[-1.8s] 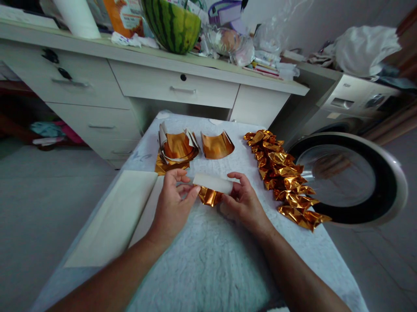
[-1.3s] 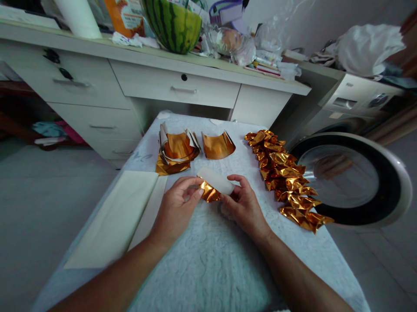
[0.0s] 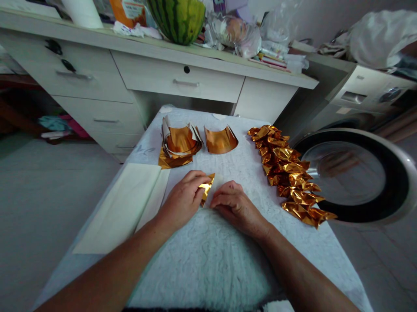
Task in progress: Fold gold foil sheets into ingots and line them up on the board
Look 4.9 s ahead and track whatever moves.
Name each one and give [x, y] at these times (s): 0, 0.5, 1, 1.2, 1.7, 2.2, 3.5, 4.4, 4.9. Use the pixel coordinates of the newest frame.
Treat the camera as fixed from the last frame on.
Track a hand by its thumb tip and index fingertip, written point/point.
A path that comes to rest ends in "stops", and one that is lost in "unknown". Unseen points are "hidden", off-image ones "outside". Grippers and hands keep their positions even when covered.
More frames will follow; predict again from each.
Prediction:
left hand: [201, 188]/[213, 183] [202, 192]/[211, 186] [201, 198]/[212, 188] [201, 199]/[208, 190] [202, 198]/[204, 203] [202, 203]/[203, 202] [201, 197]/[202, 203] [203, 201]/[203, 202] [201, 202]/[203, 202]
right hand: [213, 205]/[210, 211] [213, 202]/[210, 205] [209, 197]/[209, 201] [209, 198]/[210, 199] [209, 197]/[211, 201] [210, 195]/[211, 199] [210, 196]/[212, 199] [210, 197]/[212, 196] [215, 197]/[220, 187]

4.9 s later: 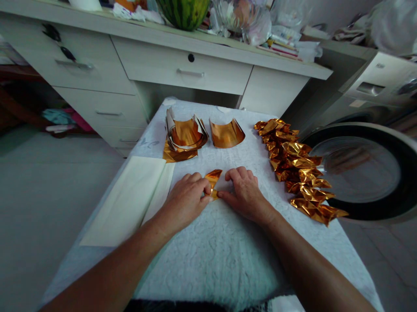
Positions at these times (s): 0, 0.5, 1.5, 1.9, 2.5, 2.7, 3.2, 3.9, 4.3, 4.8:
left hand: [207, 196]/[209, 197] [207, 196]/[209, 197] [205, 196]/[209, 194] [203, 195]/[202, 185] [201, 178]/[202, 175] [201, 177]/[205, 176] [204, 180]/[213, 175] [204, 184]/[212, 182] [203, 183]/[214, 178] [205, 186]/[215, 183]
right hand: [221, 192]/[225, 182] [227, 191]/[230, 179] [225, 177]/[221, 183] [227, 184]/[224, 184] [230, 183]/[230, 175] [229, 184]/[227, 183] [225, 188]/[224, 188] [223, 195]/[219, 195] [219, 209]/[219, 195] [220, 204]/[215, 199]

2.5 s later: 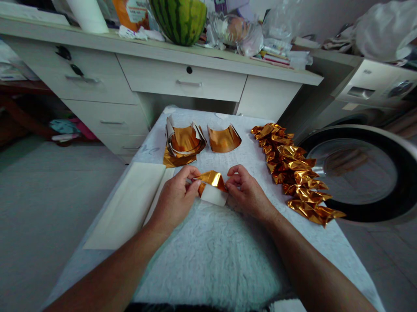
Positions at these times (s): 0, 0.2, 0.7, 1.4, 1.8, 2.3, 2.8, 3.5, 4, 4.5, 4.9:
left hand: [199, 182]/[200, 179] [199, 181]/[203, 180] [202, 183]/[211, 179] [202, 188]/[210, 186] [201, 187]/[213, 181] [203, 190]/[213, 187] [205, 205]/[211, 198] [210, 197]/[211, 201] [208, 196]/[210, 200] stops
right hand: [228, 186]/[227, 178] [226, 187]/[224, 186] [223, 192]/[222, 192] [221, 198]/[217, 199] [218, 212]/[217, 199] [218, 207]/[213, 202] [223, 204]/[209, 199] [223, 199]/[219, 197] [230, 195]/[217, 191] [225, 193]/[219, 195] [220, 197]/[219, 197]

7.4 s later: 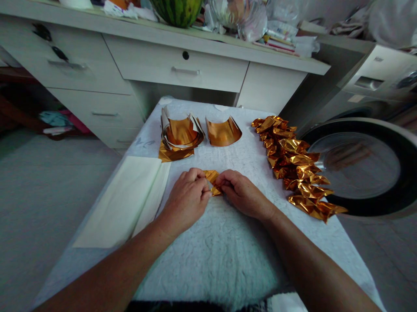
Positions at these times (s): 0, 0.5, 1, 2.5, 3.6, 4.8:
left hand: [206, 191]/[207, 196] [205, 192]/[206, 195] [206, 191]/[211, 191] [196, 198]/[212, 190] [190, 187]/[205, 181] [201, 192]/[203, 198]
right hand: [225, 186]/[218, 188] [220, 191]/[216, 189] [221, 191]/[215, 188] [227, 201]/[218, 190] [216, 193]/[216, 197] [225, 191]/[220, 195]

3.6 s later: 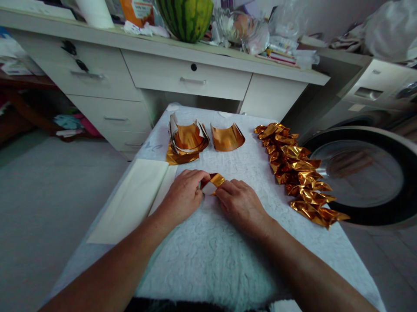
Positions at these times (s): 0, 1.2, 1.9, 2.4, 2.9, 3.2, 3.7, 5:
left hand: [195, 190]/[210, 184] [206, 195]/[207, 201] [208, 192]/[207, 197] [207, 191]/[205, 196] [207, 189]/[204, 196] [206, 189]/[202, 196] [204, 189]/[200, 195] [211, 190]/[212, 192]
right hand: [220, 196]/[219, 200] [229, 195]/[223, 198] [228, 194]/[224, 196] [228, 193]/[226, 195] [226, 188]/[227, 195] [225, 188]/[228, 196] [226, 186]/[230, 196] [221, 189]/[220, 192]

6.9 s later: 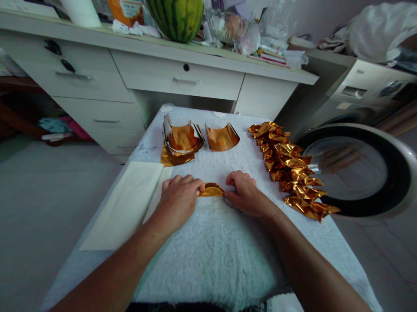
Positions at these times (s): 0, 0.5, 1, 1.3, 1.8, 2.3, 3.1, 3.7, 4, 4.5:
left hand: [195, 190]/[203, 193] [203, 194]/[202, 194] [203, 193]/[214, 187] [209, 194]/[214, 188] [210, 195]/[219, 195] [211, 198]/[219, 195] [209, 199]/[221, 194] [211, 199]/[220, 193] [205, 201]/[220, 193] [206, 203]/[218, 198]
right hand: [227, 192]/[226, 186] [225, 195]/[225, 194] [224, 197]/[224, 196] [224, 196]/[223, 197] [224, 193]/[223, 197] [225, 191]/[228, 196] [224, 190]/[225, 185] stops

